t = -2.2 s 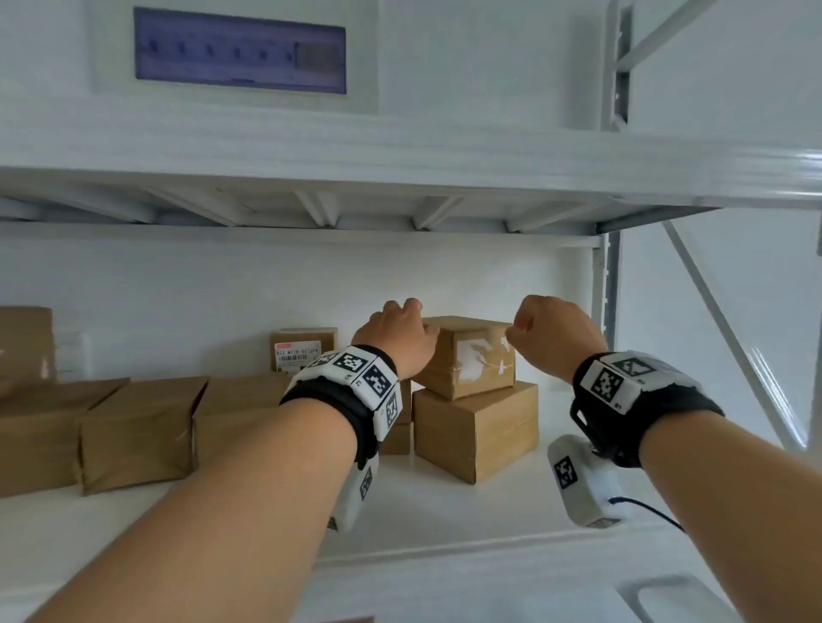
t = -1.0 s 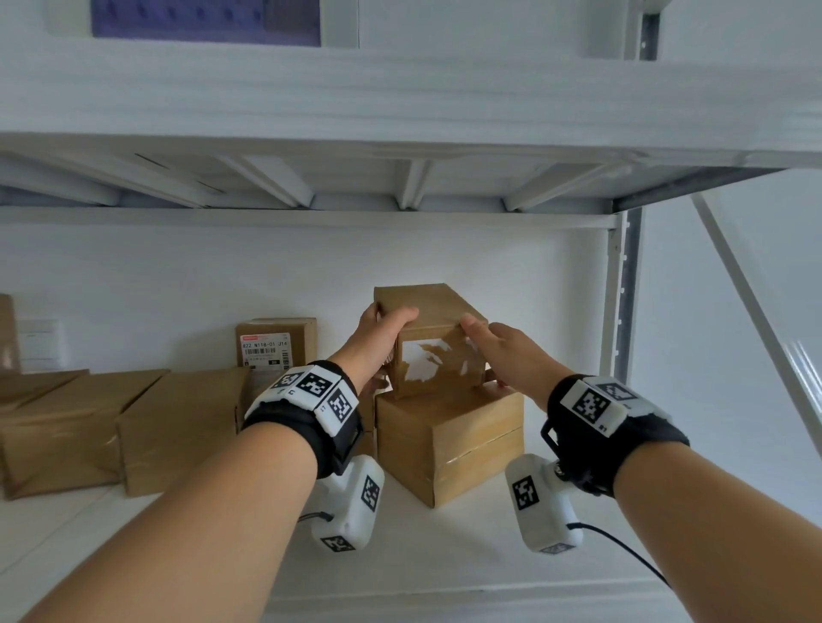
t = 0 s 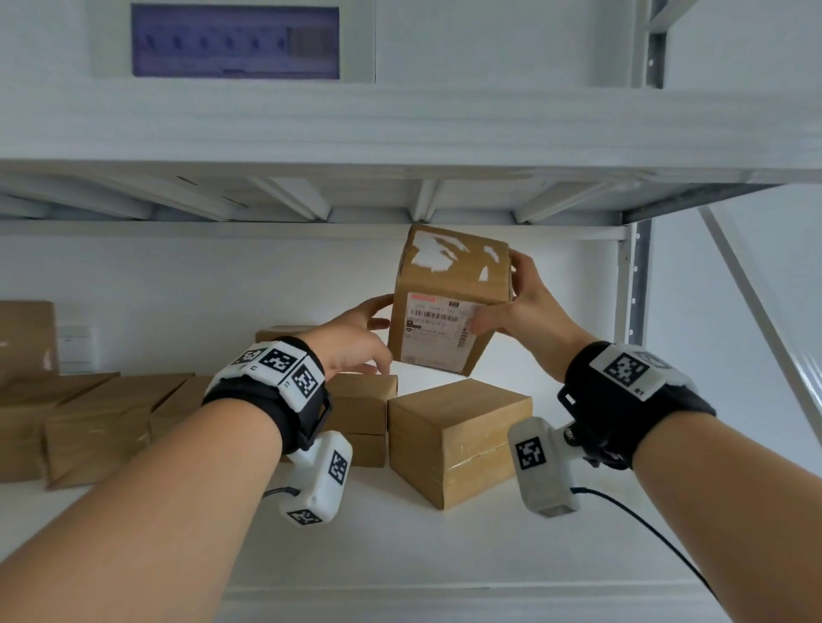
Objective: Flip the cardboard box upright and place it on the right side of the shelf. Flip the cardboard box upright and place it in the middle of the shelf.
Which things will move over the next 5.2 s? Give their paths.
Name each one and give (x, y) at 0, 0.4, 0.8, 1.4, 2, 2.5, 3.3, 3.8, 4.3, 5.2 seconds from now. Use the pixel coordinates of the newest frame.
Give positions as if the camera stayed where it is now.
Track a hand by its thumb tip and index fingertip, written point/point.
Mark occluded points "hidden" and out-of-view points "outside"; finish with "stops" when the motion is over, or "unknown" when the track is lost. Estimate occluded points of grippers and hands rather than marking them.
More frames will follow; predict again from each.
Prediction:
cardboard box with torn label remnants: (450, 299) (455, 311) (535, 311) (636, 378) (642, 401) (645, 401) (633, 400) stops
taped cardboard box with shipping label: (459, 439) (459, 439) (459, 439) (459, 439) (459, 439) (459, 439) (459, 439) (461, 458) (465, 448) (465, 416)
left hand: (392, 371)/(401, 303) (444, 325)/(429, 292) (499, 266)/(507, 296) (617, 363)/(571, 308) (613, 383)/(580, 335) (600, 377)/(572, 334) (440, 374)/(440, 349) (432, 406)/(432, 395) (437, 458)/(441, 387) (453, 403)/(431, 323)
right hand: (467, 325)/(488, 252) (479, 277)/(475, 271) (569, 256)/(539, 283) (683, 318)/(657, 313) (675, 348)/(656, 346) (666, 335)/(651, 325) (494, 364)/(484, 360) (442, 441)/(461, 410) (468, 468)/(501, 386) (499, 360)/(506, 358)

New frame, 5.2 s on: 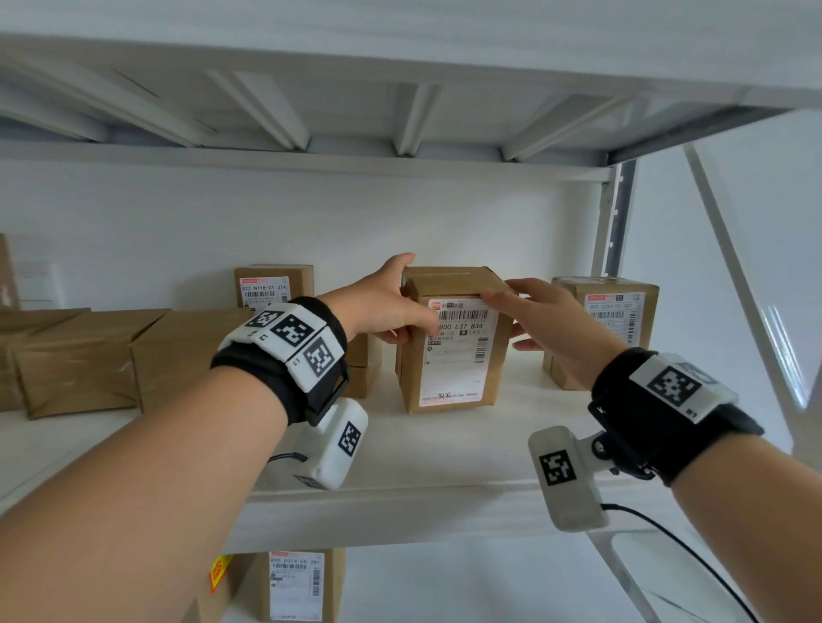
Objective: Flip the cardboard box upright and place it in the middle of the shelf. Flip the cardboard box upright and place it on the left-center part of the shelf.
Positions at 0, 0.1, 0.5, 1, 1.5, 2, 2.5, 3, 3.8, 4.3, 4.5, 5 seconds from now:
cardboard box with torn label remnants: (608, 328) (608, 328) (608, 328) (602, 331) (610, 331) (585, 323) stops
taped cardboard box with shipping label: (452, 339) (455, 345) (473, 352) (506, 336) (517, 334) (502, 320) stops
cardboard box with side seam and red-marked label: (362, 365) (362, 365) (362, 365) (362, 365) (362, 365) (362, 365) (362, 365) (362, 365) (305, 355) (310, 362) (311, 361) (333, 317)
left hand: (440, 330)/(419, 255) (452, 332)/(427, 265) (479, 342)/(472, 283) (506, 328)/(500, 280) (520, 324)/(505, 274) (426, 302)/(421, 265) (281, 303)/(291, 276) (259, 327)/(277, 303) (276, 342)/(293, 318) (283, 346)/(288, 328) (287, 344)/(290, 328) (330, 366)/(344, 271)
right hand: (486, 288)/(491, 289) (489, 292)/(493, 293) (536, 288)/(527, 282) (593, 301)/(565, 291) (584, 296)/(565, 286) (519, 265)/(503, 255) (348, 290)/(343, 284) (306, 345)/(307, 326) (329, 369)/(347, 310) (356, 384)/(362, 323) (353, 388)/(364, 324) (330, 271)/(383, 276)

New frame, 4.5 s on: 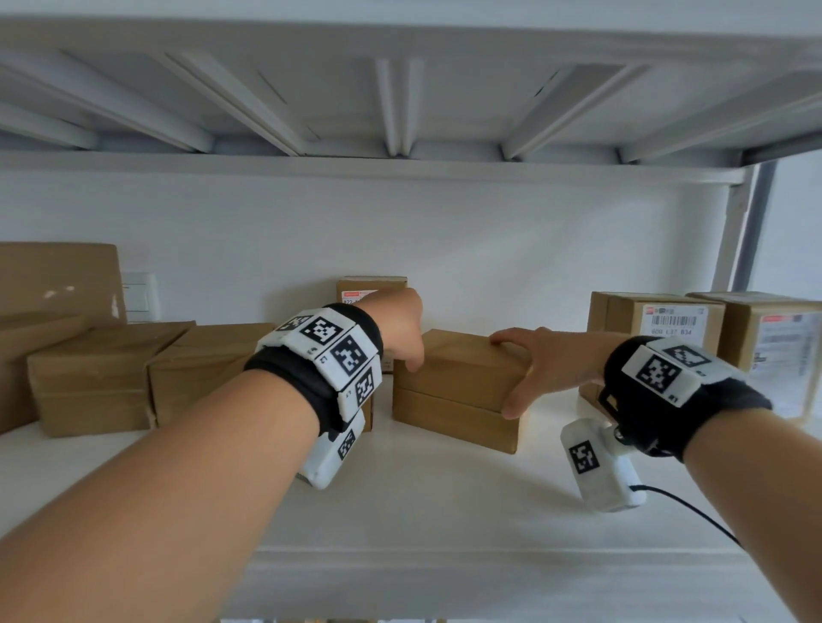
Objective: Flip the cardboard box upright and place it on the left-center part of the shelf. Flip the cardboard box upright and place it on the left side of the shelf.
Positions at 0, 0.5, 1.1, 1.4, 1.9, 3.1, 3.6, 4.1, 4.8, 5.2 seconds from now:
cardboard box with side seam and red-marked label: (461, 389) (492, 342) (487, 351) (469, 332) (469, 248) (492, 329) (522, 358) (564, 348) (456, 336) (456, 336)
left hand: (414, 366)/(409, 347) (479, 395)/(473, 286) (471, 347)/(462, 257) (451, 310)/(441, 269) (430, 252)/(429, 247) (465, 310)/(448, 264) (500, 332)/(479, 275) (551, 344)/(531, 288) (470, 303)/(452, 263) (342, 319)/(341, 294)
right hand: (502, 420)/(488, 344) (478, 288)/(513, 291) (515, 236)/(512, 270) (521, 255)/(510, 291) (487, 266)/(476, 284) (516, 298)/(516, 256) (532, 304)/(524, 288) (618, 292)/(592, 284) (545, 234)/(518, 241) (386, 250)/(380, 257)

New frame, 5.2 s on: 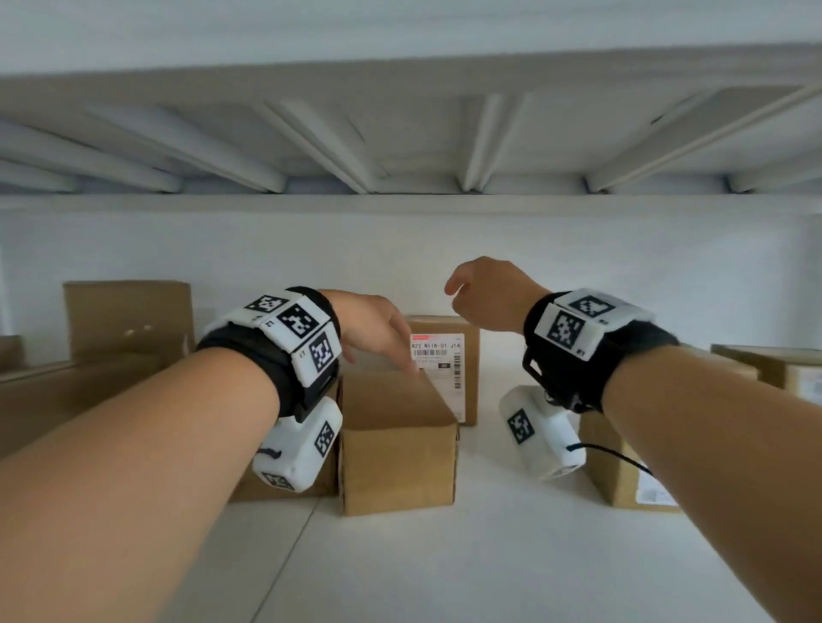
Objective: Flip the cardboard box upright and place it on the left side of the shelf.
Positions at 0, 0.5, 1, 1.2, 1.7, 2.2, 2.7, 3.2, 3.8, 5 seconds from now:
cardboard box with red-marked 822 label: (442, 366) (449, 362) (450, 360) (473, 359) (523, 404) (520, 437) stops
smooth cardboard box with white label: (398, 439) (398, 439) (398, 439) (398, 439) (398, 439) (398, 439) (411, 441) (387, 349) (362, 332) (388, 320)
left hand: (418, 372)/(412, 340) (401, 407)/(388, 373) (394, 404)/(389, 372) (395, 401)/(394, 371) (387, 403)/(397, 374) (391, 407)/(394, 373) (374, 396)/(378, 382) (356, 297)/(365, 305) (339, 267)/(339, 273) (363, 247)/(369, 285)
right hand: (467, 295)/(457, 301) (430, 364)/(424, 331) (446, 380)/(451, 333) (473, 373)/(465, 324) (536, 365)/(500, 337) (513, 388)/(483, 314) (423, 386)/(419, 401) (425, 301)/(420, 304) (433, 227)/(432, 283) (448, 300)/(447, 277)

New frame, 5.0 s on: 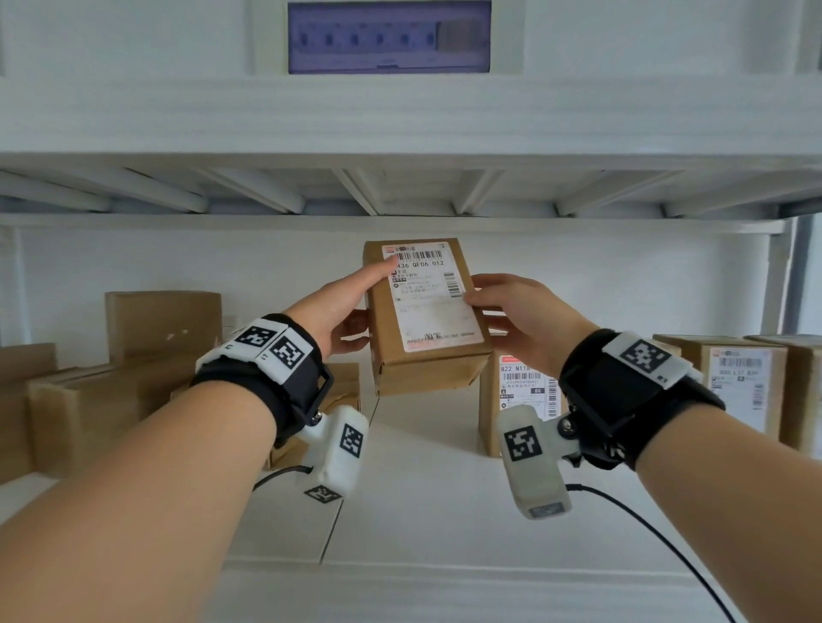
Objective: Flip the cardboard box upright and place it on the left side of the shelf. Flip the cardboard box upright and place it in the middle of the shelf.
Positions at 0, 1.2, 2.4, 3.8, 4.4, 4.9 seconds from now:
smooth cardboard box with white label: (425, 315) (424, 390) (492, 377) stops
crumpled cardboard box with blue-marked label: (321, 417) (321, 417) (321, 417) (290, 378) (265, 320) (272, 312)
left hand: (401, 262)/(399, 291) (430, 359)/(421, 334) (298, 361)/(308, 337) (247, 355)/(256, 354) (237, 243)/(260, 294) (257, 258)/(270, 288)
right hand: (465, 300)/(461, 284) (500, 332)/(480, 333) (363, 325)/(347, 321) (266, 362)/(342, 326) (307, 260)/(338, 273) (338, 272)/(337, 295)

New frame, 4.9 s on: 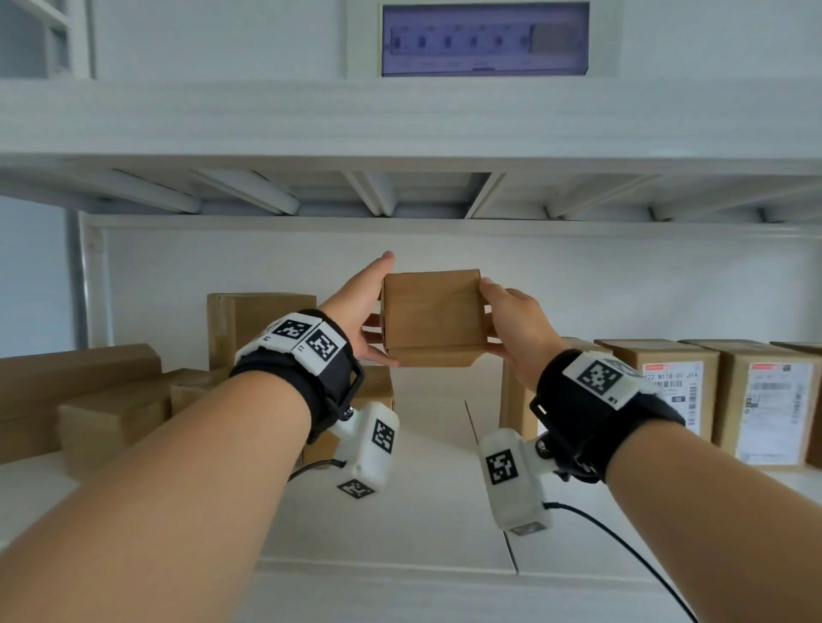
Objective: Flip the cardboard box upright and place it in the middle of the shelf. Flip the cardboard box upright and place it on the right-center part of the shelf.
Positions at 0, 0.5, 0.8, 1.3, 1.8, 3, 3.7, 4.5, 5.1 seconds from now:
crumpled cardboard box with blue-marked label: (434, 317) (446, 323) (454, 324) (462, 346) (462, 398) (494, 399) (321, 407) stops
small cardboard box with blue-marked label: (360, 405) (360, 405) (360, 405) (360, 405) (360, 405) (360, 405) (360, 405) (362, 378) (360, 376)
left hand: (400, 262)/(402, 291) (408, 321)/(418, 314) (420, 292)/(416, 296) (438, 333)/(419, 282) (427, 393)/(416, 339) (465, 359)/(459, 321) (303, 366)/(321, 354) (304, 380)/(324, 301) (342, 361)/(340, 302)
right hand: (483, 277)/(473, 299) (483, 307)/(478, 302) (489, 315)/(486, 302) (494, 320)/(492, 313) (534, 347)/(512, 334) (532, 319)/(518, 333) (353, 359)/(374, 360) (351, 320)/(394, 328) (366, 303)/(382, 317)

